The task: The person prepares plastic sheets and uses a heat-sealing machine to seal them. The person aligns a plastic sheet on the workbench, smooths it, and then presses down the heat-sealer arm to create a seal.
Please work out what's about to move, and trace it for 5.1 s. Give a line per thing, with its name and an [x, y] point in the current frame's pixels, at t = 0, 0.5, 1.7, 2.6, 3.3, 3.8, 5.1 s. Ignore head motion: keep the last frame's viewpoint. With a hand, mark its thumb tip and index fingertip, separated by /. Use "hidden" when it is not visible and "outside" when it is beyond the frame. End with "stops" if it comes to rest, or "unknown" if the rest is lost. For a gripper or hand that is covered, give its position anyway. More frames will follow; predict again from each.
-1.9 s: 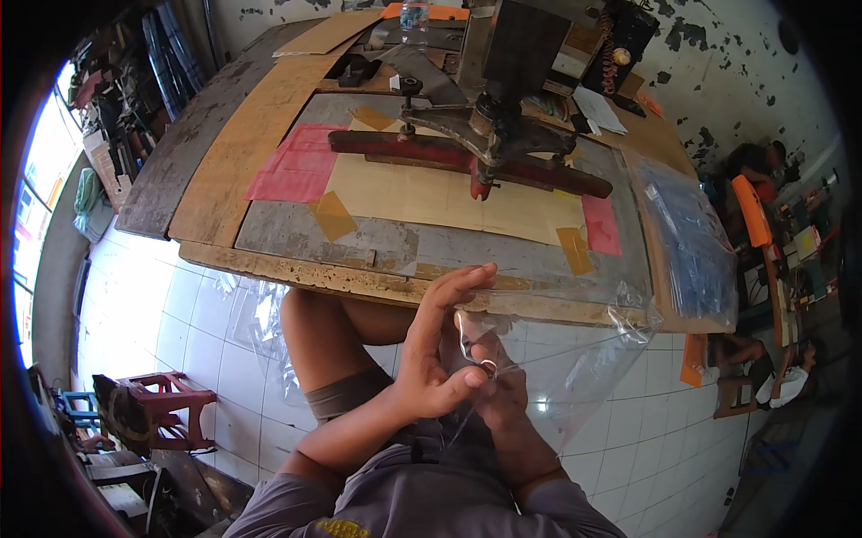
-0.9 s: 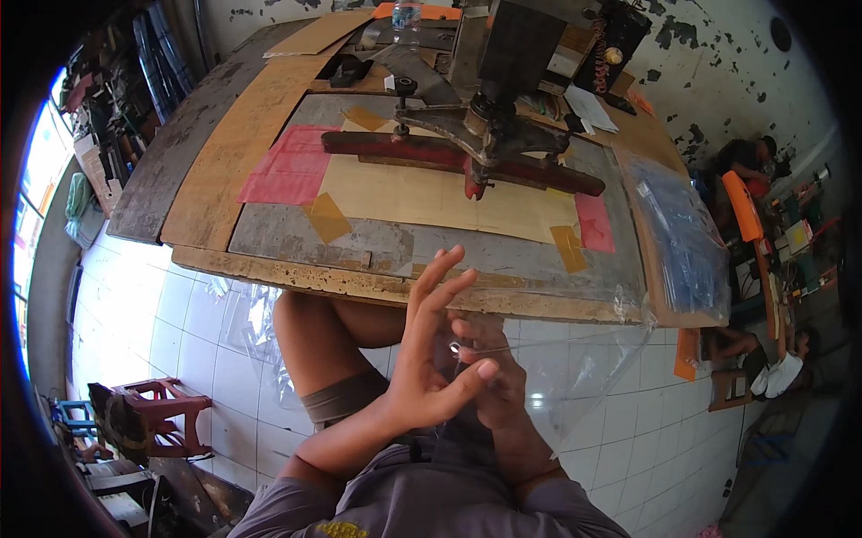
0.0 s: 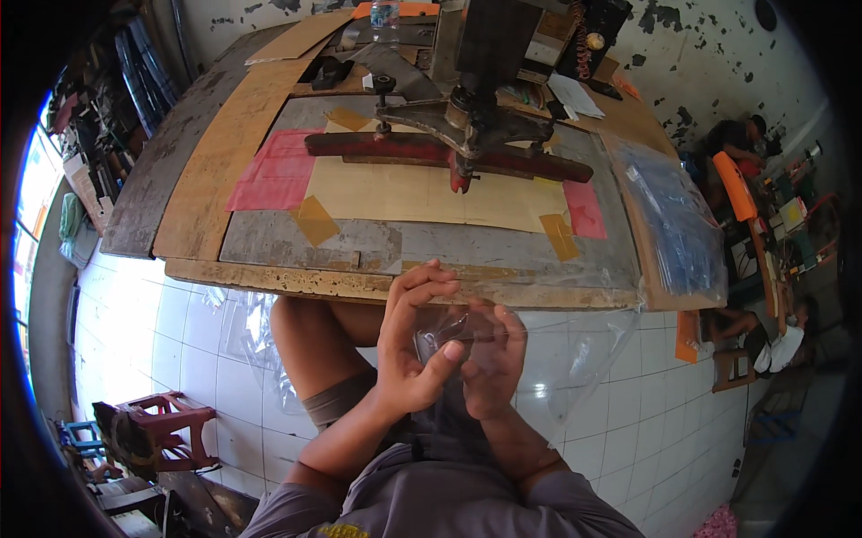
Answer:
clear plastic sheet: [536, 356] [517, 339] [171, 426] [262, 345] [261, 344] hidden hidden
left hand: [464, 349]/[450, 285] [423, 343]/[419, 284] [129, 469]/[121, 446] [249, 353]/[244, 368] [285, 392]/[290, 395] [163, 227]/[147, 210] [232, 210]/[223, 201]
right hand: [467, 368]/[493, 305] [426, 364]/[436, 308] [491, 328]/[493, 304] [497, 308]/[508, 282] [490, 309]/[505, 285] [656, 234]/[688, 215] [660, 229]/[667, 217]

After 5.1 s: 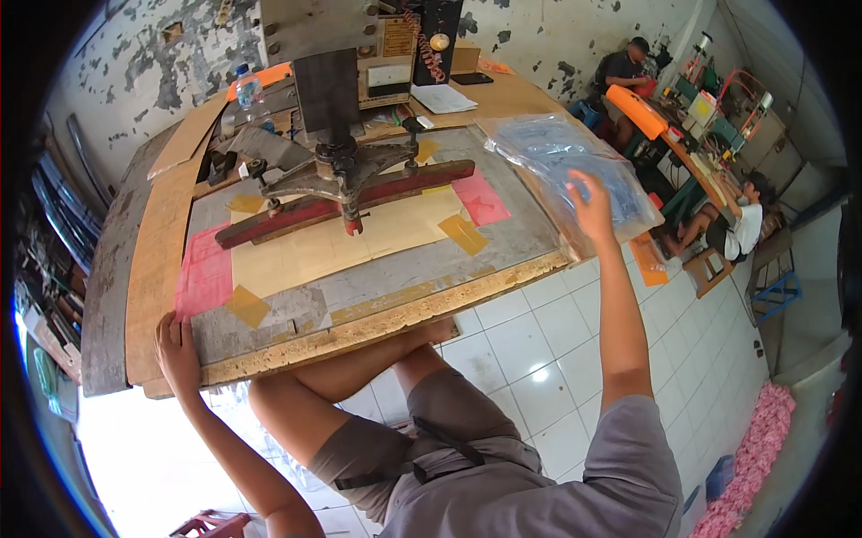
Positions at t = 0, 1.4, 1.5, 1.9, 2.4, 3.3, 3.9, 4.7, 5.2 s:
clear plastic sheet: [572, 168] [339, 311] [336, 318] [366, 285] [368, 289] [366, 290] [360, 291] [362, 293] [329, 309]
left hand: [183, 318]/[172, 313] [338, 432]/[299, 358] [294, 374]/[263, 343] [296, 312]/[288, 284] [283, 312]/[274, 288] [270, 312]/[255, 279] [273, 304]/[274, 282] [286, 303]/[242, 276] [216, 304]/[226, 278]
right hand: [568, 185]/[571, 172] [437, 289]/[434, 226] [415, 295]/[422, 242] [439, 254]/[441, 205] [447, 266]/[451, 245] [457, 266]/[462, 216] [452, 276]/[452, 244] [445, 288]/[452, 275] [446, 282]/[454, 277]

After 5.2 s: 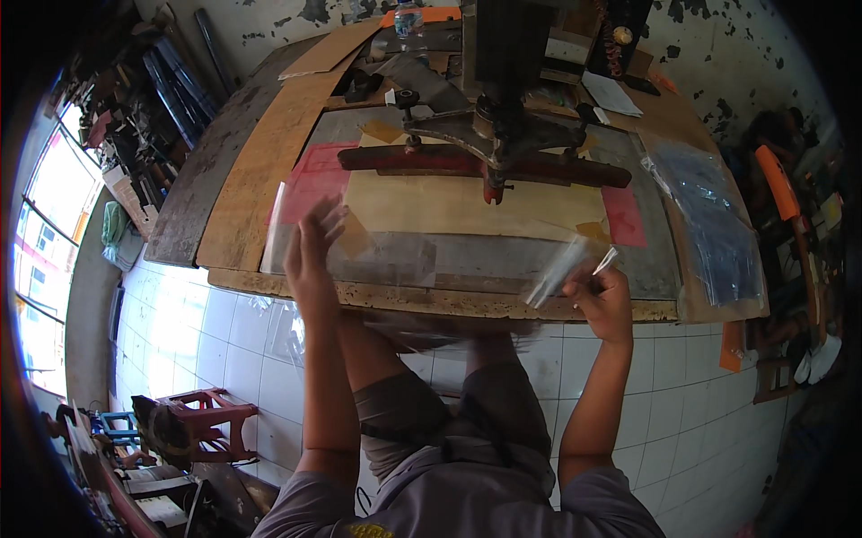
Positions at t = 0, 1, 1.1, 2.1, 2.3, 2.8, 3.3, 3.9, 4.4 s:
clear plastic sheet: [431, 266] [430, 279] [432, 279] [422, 285] [417, 283] [431, 286] [439, 284] [458, 287] [461, 304]
left hand: [313, 224]/[333, 200] [383, 262]/[381, 235] [401, 269]/[405, 243] [391, 270]/[399, 250] [392, 270]/[400, 248] [399, 275]/[400, 250] [400, 277]/[398, 250] [424, 280]/[414, 273] [391, 286]/[410, 291]
right hand: [561, 288]/[569, 285] [581, 257]/[582, 239] [579, 257]/[579, 239] [454, 308]/[453, 273] [546, 286]/[563, 249] [702, 316]/[734, 309] [601, 265]/[609, 241] [608, 289]/[619, 281] [636, 303]/[648, 299]

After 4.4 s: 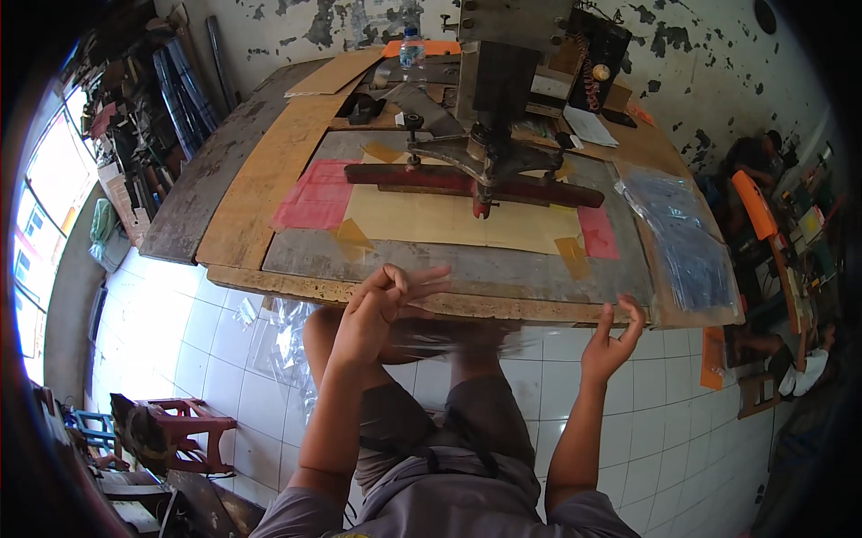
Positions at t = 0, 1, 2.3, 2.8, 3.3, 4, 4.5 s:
clear plastic sheet: [451, 303] [466, 358] [377, 392] [375, 391] [479, 361] [468, 354] [457, 357]
left hand: [391, 280]/[407, 287] [363, 378]/[397, 354] [243, 379]/[252, 341] [241, 370]/[247, 329] [364, 321]/[386, 327] [421, 356]/[447, 292] [415, 364]/[456, 301]
right hand: [609, 306]/[620, 302] [660, 353]/[667, 355] [544, 462]/[521, 435] [525, 447]/[484, 460] [649, 355]/[643, 368] [523, 399]/[555, 336] [494, 396]/[511, 334]

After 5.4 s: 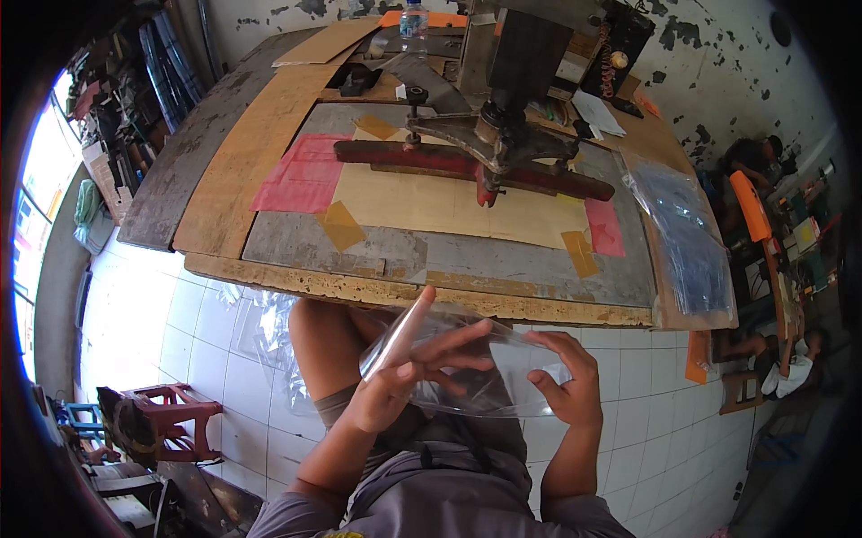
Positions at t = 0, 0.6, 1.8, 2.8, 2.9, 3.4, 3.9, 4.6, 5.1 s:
clear plastic sheet: [465, 366] [455, 360] [479, 409] [464, 256] [468, 251] [454, 253] [445, 266] [448, 243] [439, 240]
left hand: [411, 364]/[430, 285] [257, 305]/[176, 312] [417, 389]/[408, 370] [399, 201]/[398, 194] [402, 198]/[409, 190] [364, 216]/[364, 197] [317, 196]/[320, 166] [417, 245]/[427, 193] [414, 242]/[419, 204]
right hand: [520, 377]/[533, 335] [544, 373]/[552, 366] [611, 379]/[617, 364] [542, 226]/[546, 223] [551, 219]/[555, 214] [560, 230]/[554, 219] [551, 235]/[552, 218] [549, 241]/[554, 204] [551, 244]/[558, 208]

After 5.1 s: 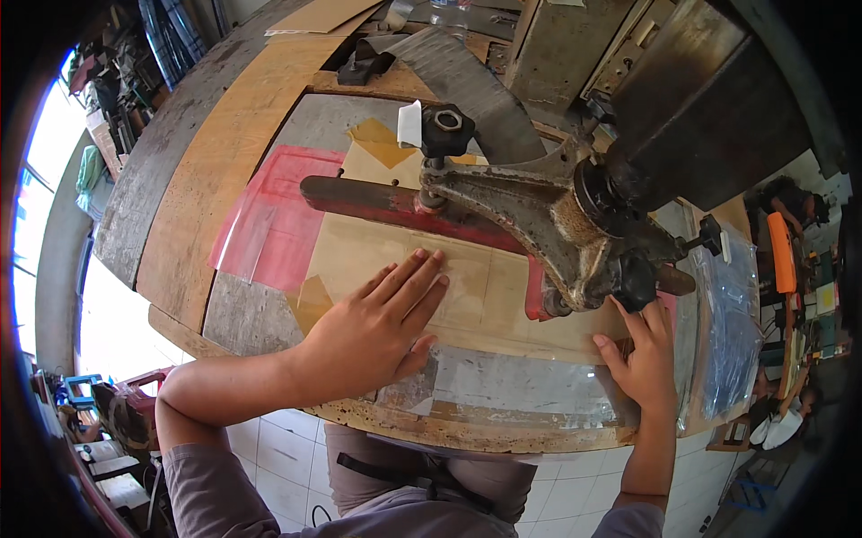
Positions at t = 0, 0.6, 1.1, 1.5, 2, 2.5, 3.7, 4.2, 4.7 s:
left hand: [423, 337]/[436, 282] [422, 325]/[440, 272] [421, 326]/[440, 272] [421, 325]/[439, 272] [423, 330]/[433, 286] [382, 317]/[420, 294] [398, 328]/[421, 289] [396, 323]/[422, 289] [406, 316]/[414, 291]

